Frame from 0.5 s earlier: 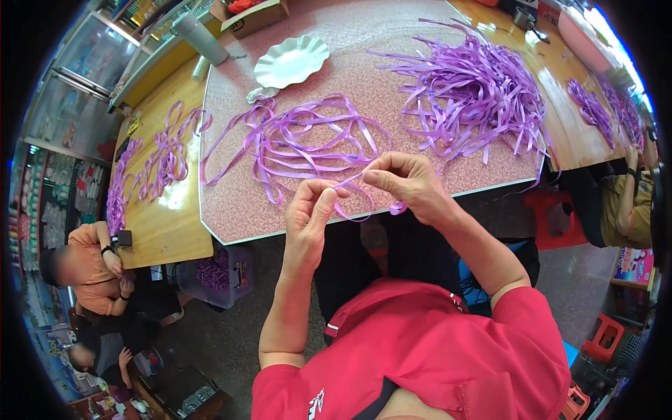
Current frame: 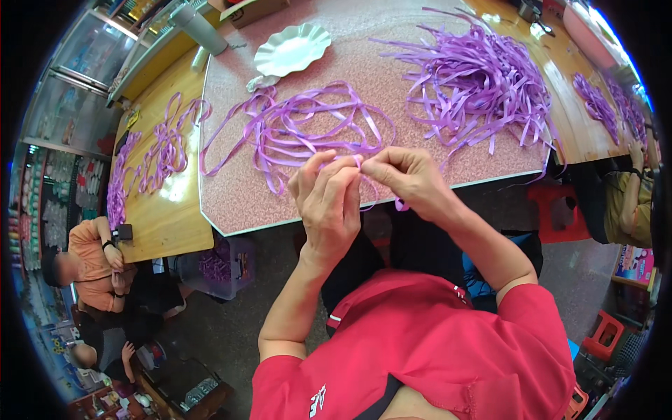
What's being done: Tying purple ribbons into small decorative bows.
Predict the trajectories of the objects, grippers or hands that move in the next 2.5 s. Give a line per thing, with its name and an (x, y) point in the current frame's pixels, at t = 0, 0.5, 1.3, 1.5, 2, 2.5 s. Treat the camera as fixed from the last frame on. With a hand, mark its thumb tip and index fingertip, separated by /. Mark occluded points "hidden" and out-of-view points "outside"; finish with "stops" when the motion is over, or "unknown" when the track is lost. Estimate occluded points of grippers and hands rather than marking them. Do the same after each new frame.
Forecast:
purple satin ribbon: (359, 164) (350, 163) (354, 173) (347, 164) (344, 167) (350, 176)
left hand: (358, 178)/(355, 170) (346, 175)/(345, 164) (350, 191)/(358, 177) (344, 188)/(352, 175) (339, 182)/(331, 176) (335, 171)/(337, 166)
right hand: (366, 165)/(361, 171) (360, 166)/(355, 165) (359, 163)/(362, 179) (352, 160)/(355, 175) (349, 165)/(346, 163) (359, 175)/(354, 171)

